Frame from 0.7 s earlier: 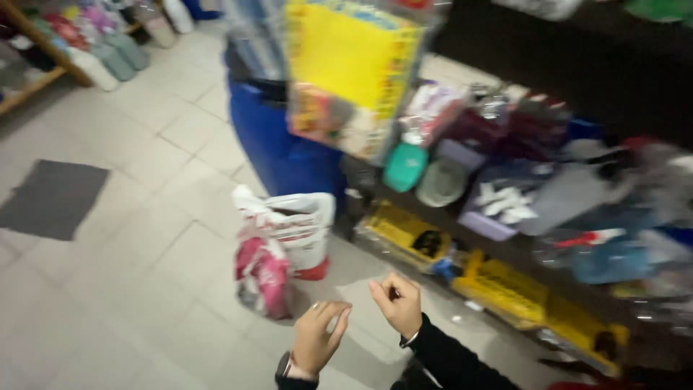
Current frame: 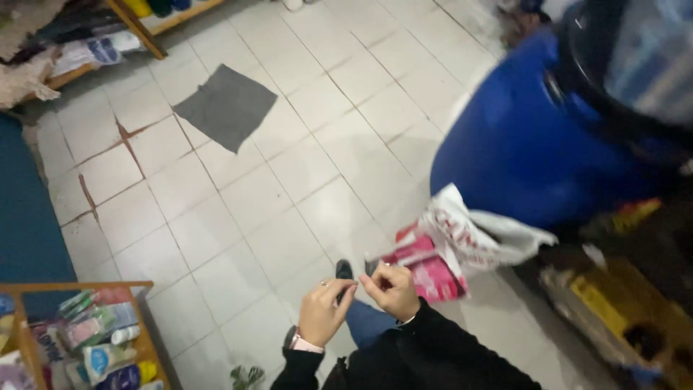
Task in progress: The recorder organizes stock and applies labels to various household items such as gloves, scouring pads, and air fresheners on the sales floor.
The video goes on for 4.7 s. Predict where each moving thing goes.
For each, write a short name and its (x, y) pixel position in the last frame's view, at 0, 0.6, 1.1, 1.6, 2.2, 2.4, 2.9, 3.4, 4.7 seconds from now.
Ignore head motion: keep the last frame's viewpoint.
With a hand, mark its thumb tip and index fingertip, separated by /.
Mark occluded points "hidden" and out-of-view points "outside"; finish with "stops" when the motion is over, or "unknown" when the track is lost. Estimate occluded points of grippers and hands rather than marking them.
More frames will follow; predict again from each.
left hand: (349, 286)/(349, 281) (319, 54)/(319, 53) outside outside outside outside outside outside outside
right hand: (359, 280)/(373, 288) (350, 34)/(363, 44) outside outside outside outside outside outside outside

